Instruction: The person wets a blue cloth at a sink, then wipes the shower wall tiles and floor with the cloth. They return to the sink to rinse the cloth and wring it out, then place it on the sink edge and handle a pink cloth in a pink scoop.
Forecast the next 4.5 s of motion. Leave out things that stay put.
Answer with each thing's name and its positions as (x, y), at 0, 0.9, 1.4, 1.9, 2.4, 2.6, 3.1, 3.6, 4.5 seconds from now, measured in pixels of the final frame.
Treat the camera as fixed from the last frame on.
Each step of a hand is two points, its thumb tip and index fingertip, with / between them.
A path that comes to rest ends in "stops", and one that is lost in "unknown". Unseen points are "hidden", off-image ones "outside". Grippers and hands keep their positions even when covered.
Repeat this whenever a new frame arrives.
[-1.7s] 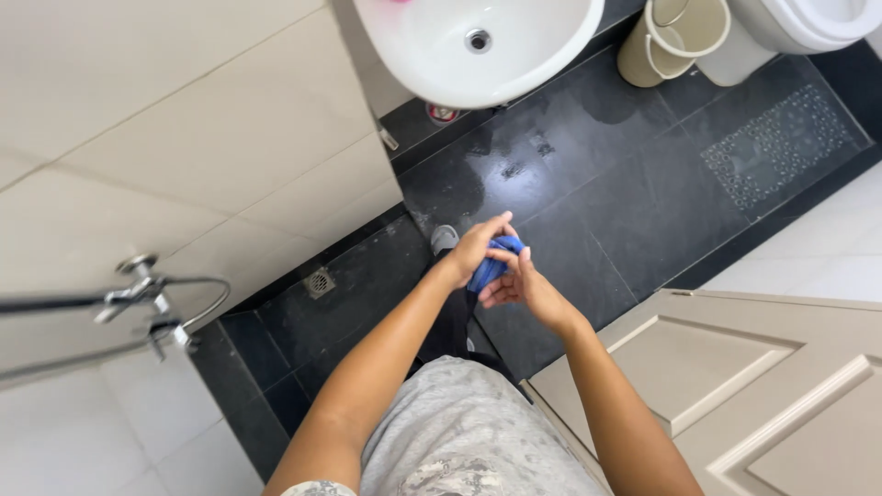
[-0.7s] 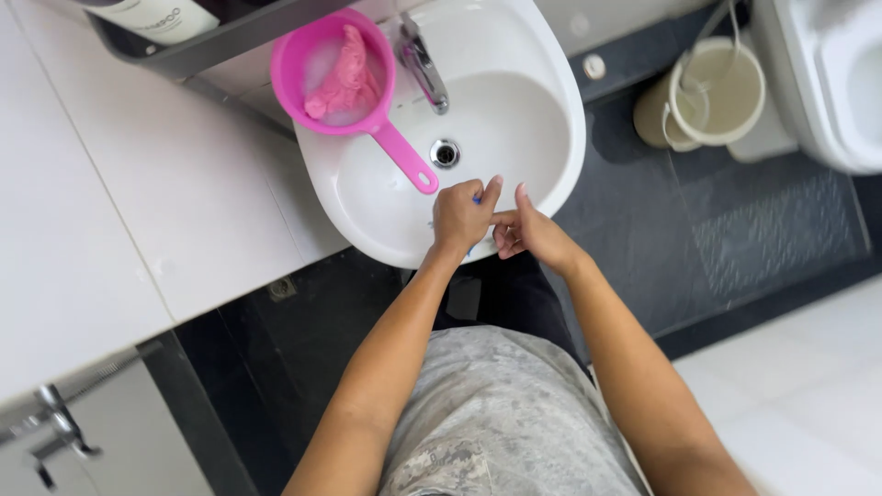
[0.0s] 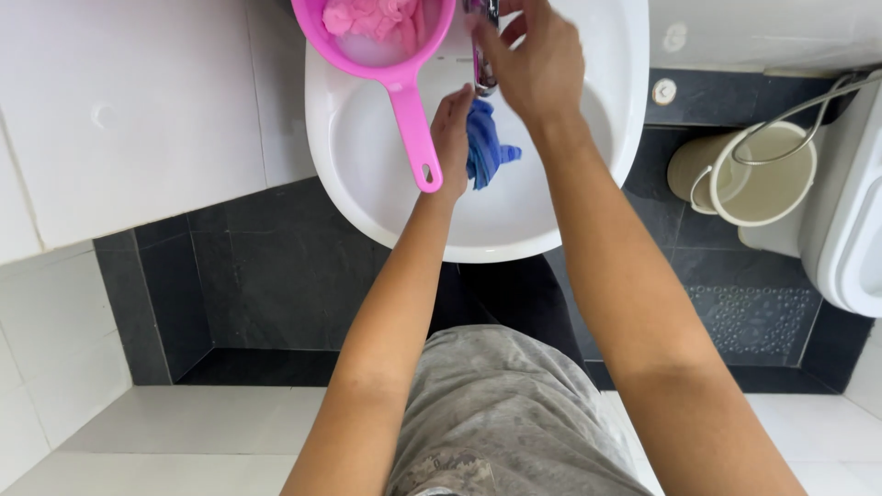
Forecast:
blue striped cloth: (485, 145) hidden hidden (470, 99) (477, 107) (474, 109) (468, 113) hidden hidden
chrome faucet lever: (482, 8) outside stops
left hand: (459, 92)/(477, 108) (463, 93)/(474, 100) (456, 83)/(458, 73) (447, 87)/(470, 82) (453, 79)/(458, 86) (447, 88)/(463, 93) (457, 84)/(468, 101) (455, 97)/(471, 94) (454, 92)/(459, 70)
right hand: (489, 12)/(511, 8) (479, 94)/(472, 96) (469, 94)/(455, 86) (470, 88)/(464, 74) (473, 85)/(448, 97) (451, 86)/(452, 93) (472, 85)/(468, 80) (458, 75)/(453, 88) (472, 82)/(456, 85)

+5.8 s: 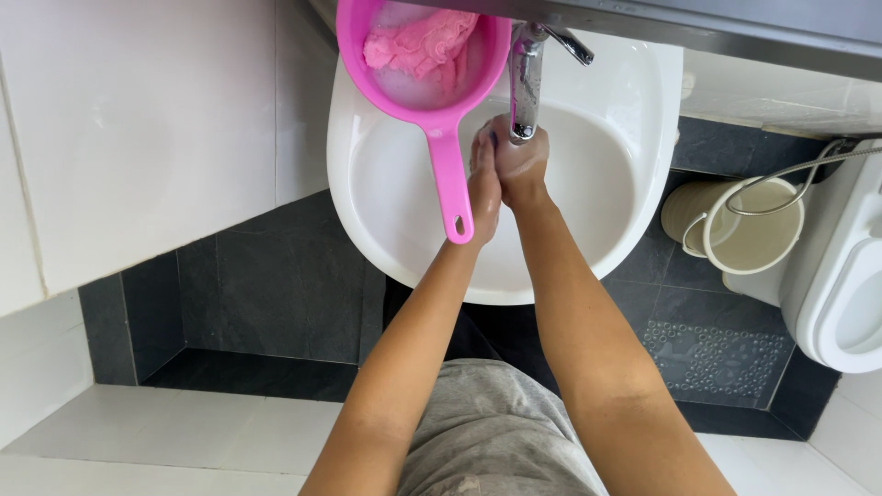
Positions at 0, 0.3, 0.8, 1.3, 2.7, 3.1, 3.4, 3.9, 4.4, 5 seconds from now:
blue striped cloth: (495, 141) (496, 138) (599, 63) (657, 172) (494, 162) (506, 153) (503, 148) (514, 152) (523, 156) (528, 159)
left hand: (485, 135)/(486, 119) (471, 134)/(501, 132) (526, 170)/(531, 162) (504, 156)/(512, 146) (471, 143)/(494, 146) (488, 138)/(514, 147) (489, 113)/(524, 116) (524, 139)/(515, 122) (497, 161)/(500, 147) (510, 116)/(533, 127)
right hand: (494, 118)/(487, 135) (488, 128)/(489, 138) (581, 53)/(606, 36) (633, 176)/(658, 141) (512, 135)/(492, 139) (495, 149)/(500, 153) (494, 160)/(499, 114) (533, 120)/(501, 119) (514, 145)/(517, 156) (619, 138)/(607, 125)

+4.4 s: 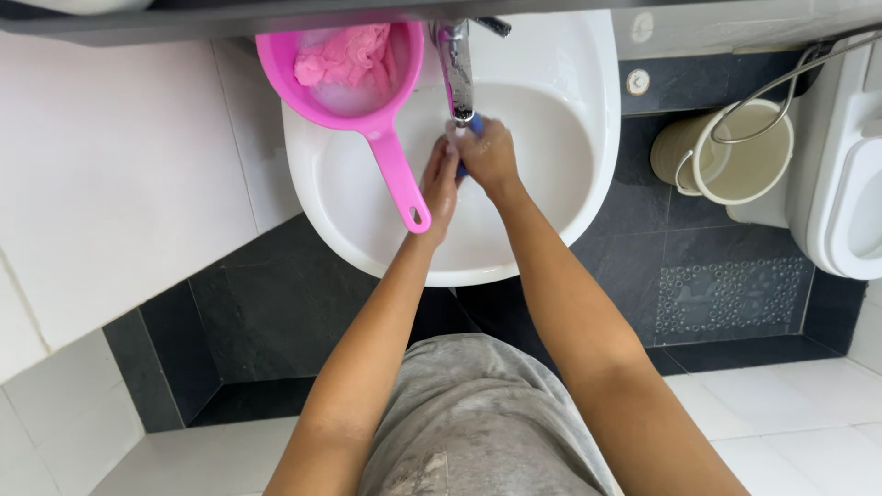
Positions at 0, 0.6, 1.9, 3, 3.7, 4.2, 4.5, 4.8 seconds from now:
blue striped cloth: (471, 138) (477, 140) (522, 177) (653, 217) (636, 256) (734, 333) (713, 338) (740, 259)
left hand: (447, 148)/(450, 134) (449, 102)/(474, 108) (505, 157)/(498, 197) (599, 215)/(589, 210) (548, 238)/(551, 279) (707, 372)/(738, 290) (622, 371)/(603, 333) (572, 270)/(554, 243)
right hand: (459, 129)/(466, 138) (543, 102)/(532, 92) (508, 152)/(502, 174) (703, 208)/(709, 184) (691, 229)/(689, 219) (774, 351)/(766, 331) (842, 350)/(857, 320) outside

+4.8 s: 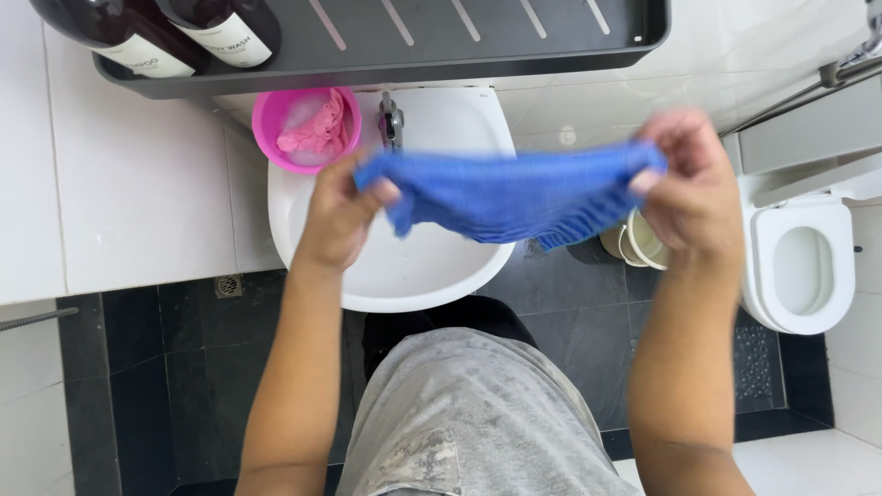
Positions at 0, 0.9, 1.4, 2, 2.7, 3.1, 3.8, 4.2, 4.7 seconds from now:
blue striped cloth: (507, 194) (527, 219) (526, 193) (510, 180) (497, 191) (494, 214) (475, 202) (479, 205) (490, 214)
left hand: (418, 213)/(415, 207) (451, 235)/(423, 174) (443, 205)/(448, 162) (430, 165)/(426, 165) (505, 212)/(499, 195) (500, 219)/(499, 206) (443, 188)/(440, 189) (426, 155)/(437, 153) (459, 217)/(469, 208)
right hand: (616, 194)/(615, 165) (621, 197)/(646, 174) (610, 220)/(621, 183) (604, 177)/(613, 175) (527, 201)/(510, 192) (510, 210)/(507, 205) (509, 226)/(517, 204) (527, 193)/(516, 179) (519, 195)/(512, 190)

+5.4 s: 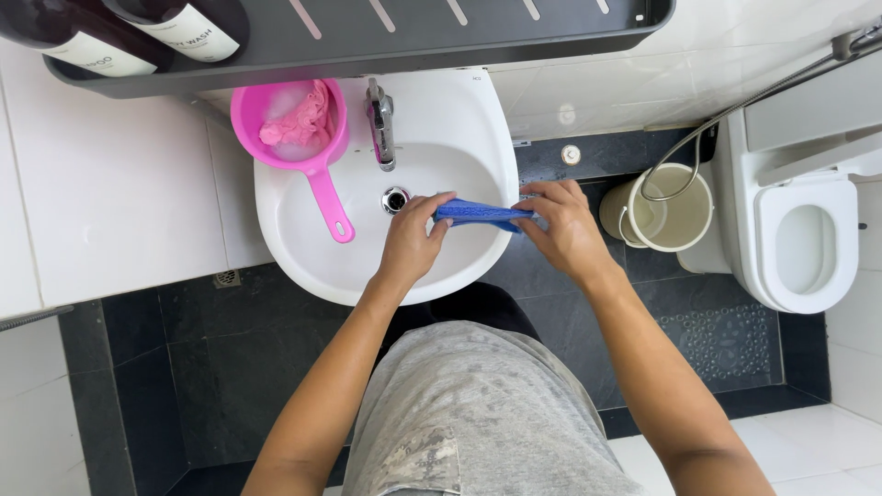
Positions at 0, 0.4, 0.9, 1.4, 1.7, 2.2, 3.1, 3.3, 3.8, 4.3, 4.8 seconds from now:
blue striped cloth: (482, 214) (474, 185) (445, 106) (436, 106) stops
pink cloth: (299, 118) (299, 118) (299, 118) (299, 118) (299, 118) (275, 130) (278, 113) (265, 104) (273, 93) (277, 98) (297, 120)
left hand: (450, 222)/(454, 195) (445, 160)/(443, 156) (454, 141)/(429, 106) (451, 149)/(422, 110) (403, 256)/(396, 236) (298, 300)/(301, 286) (239, 89)/(268, 91) (272, 104)/(292, 95) (274, 108)/(282, 87) (287, 97)/(288, 80) (257, 108)/(263, 84)
right hand: (520, 222)/(519, 203) (509, 177)/(512, 165) (490, 115)/(498, 93) (453, 150)/(464, 108) (385, 174)/(381, 161) (303, 119)/(307, 104) (280, 100)/(279, 94) (232, 87)/(241, 83) (250, 112)/(255, 116) (247, 75)/(254, 106) (254, 96)/(258, 104)

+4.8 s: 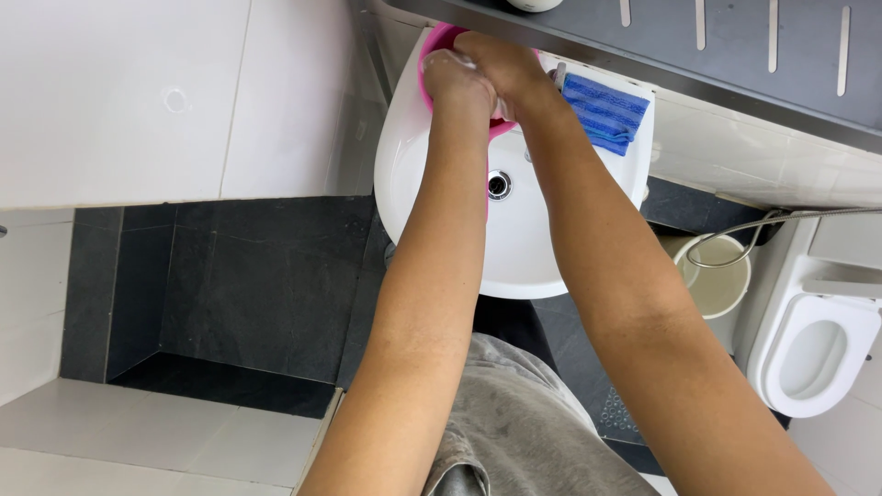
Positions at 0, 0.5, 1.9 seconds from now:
pink cloth: (489, 85) hidden (526, 76)
left hand: (446, 53)/(465, 31) (444, 56)/(468, 34) (496, 33)/(515, 26)
right hand: (463, 44)/(457, 52) (459, 45)/(456, 57) (568, 39)/(533, 33)

